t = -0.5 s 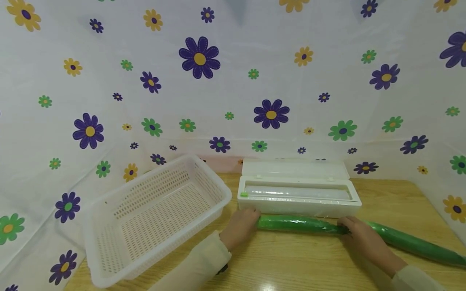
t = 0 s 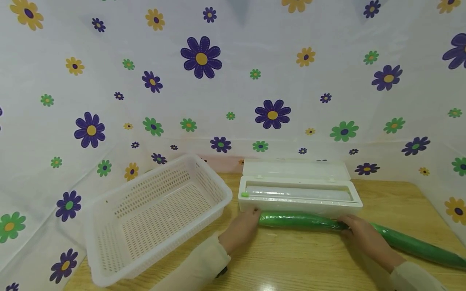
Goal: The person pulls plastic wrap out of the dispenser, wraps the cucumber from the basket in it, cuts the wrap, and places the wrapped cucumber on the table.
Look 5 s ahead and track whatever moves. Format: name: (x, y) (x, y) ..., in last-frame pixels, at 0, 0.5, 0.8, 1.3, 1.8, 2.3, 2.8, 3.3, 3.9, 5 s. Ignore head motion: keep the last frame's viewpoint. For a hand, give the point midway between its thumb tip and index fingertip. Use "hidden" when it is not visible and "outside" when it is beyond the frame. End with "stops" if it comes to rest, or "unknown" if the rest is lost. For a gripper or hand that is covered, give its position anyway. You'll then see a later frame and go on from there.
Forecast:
left hand: (249, 212) (251, 214) (251, 212) (252, 213) (252, 214) (252, 213) (250, 214) (247, 214) (240, 188) (237, 193)
right hand: (324, 221) (324, 225) (325, 226) (326, 224) (330, 227) (329, 223) (328, 221) (328, 219) (294, 201) (236, 193)

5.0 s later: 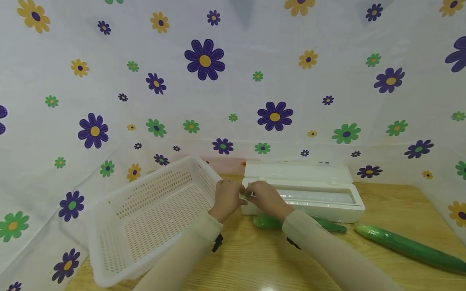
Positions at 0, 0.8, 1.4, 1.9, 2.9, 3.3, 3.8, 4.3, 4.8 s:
small green slide cutter: (248, 195) (247, 196) (249, 195) (250, 196) (298, 198) (313, 199) (347, 202) (354, 202) (359, 202)
right hand: (238, 194) (241, 194) (241, 194) (244, 195) (289, 198) (305, 199) (335, 201) (344, 202) (357, 206)

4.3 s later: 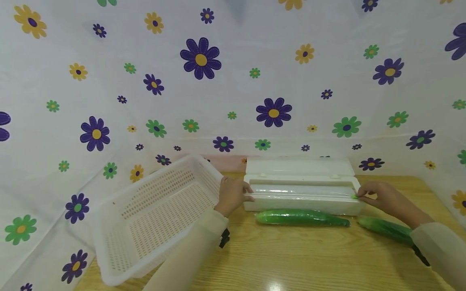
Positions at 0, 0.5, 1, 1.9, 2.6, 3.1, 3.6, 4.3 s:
sheet of clear plastic wrap: (302, 213) (302, 213) (302, 213) (301, 213) (301, 226) (301, 223) (302, 220) (304, 223)
left hand: (245, 192) (246, 192) (247, 191) (250, 206) (254, 221) (254, 220) unknown
right hand: (346, 196) (358, 200) (336, 199) (339, 206) (339, 227) (335, 238) (333, 234) (333, 226)

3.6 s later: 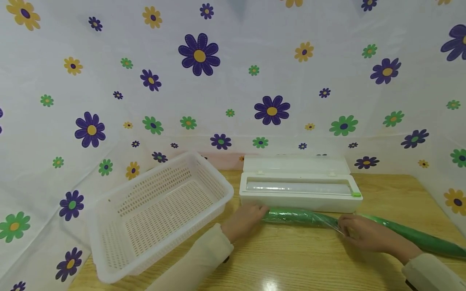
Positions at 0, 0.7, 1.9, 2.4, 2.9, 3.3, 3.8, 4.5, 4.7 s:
green cucumber: (301, 217) (301, 220) (301, 217) (304, 226) stops
right hand: (329, 232) (329, 223) (326, 220) (323, 222) stops

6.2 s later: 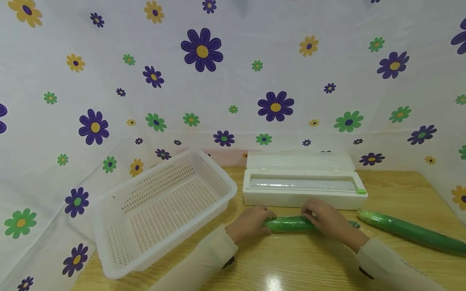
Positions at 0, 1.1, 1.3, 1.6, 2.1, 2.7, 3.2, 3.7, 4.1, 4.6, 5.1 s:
sheet of clear plastic wrap: (296, 224) (287, 224) (287, 224) (287, 224) (291, 223) (301, 223) (306, 222) stops
left hand: (264, 220) (264, 220) (264, 220) (264, 220) (264, 220) (264, 220) (264, 220) (265, 220) (264, 219) (260, 220) (252, 215)
right hand: (291, 212) (280, 216) (280, 216) (281, 213) (286, 222) (303, 221) (312, 221) (329, 219) (333, 220) stops

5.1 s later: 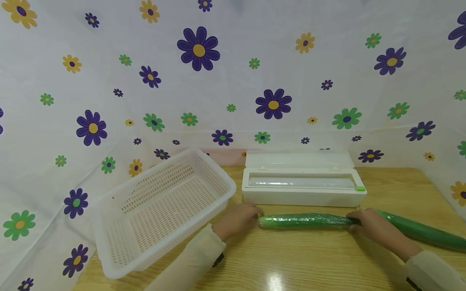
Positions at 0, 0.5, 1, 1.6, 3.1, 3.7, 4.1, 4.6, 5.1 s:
right hand: (332, 220) (332, 219) (332, 219) (331, 218) (323, 217) (324, 215) (324, 215) (322, 217) (323, 219)

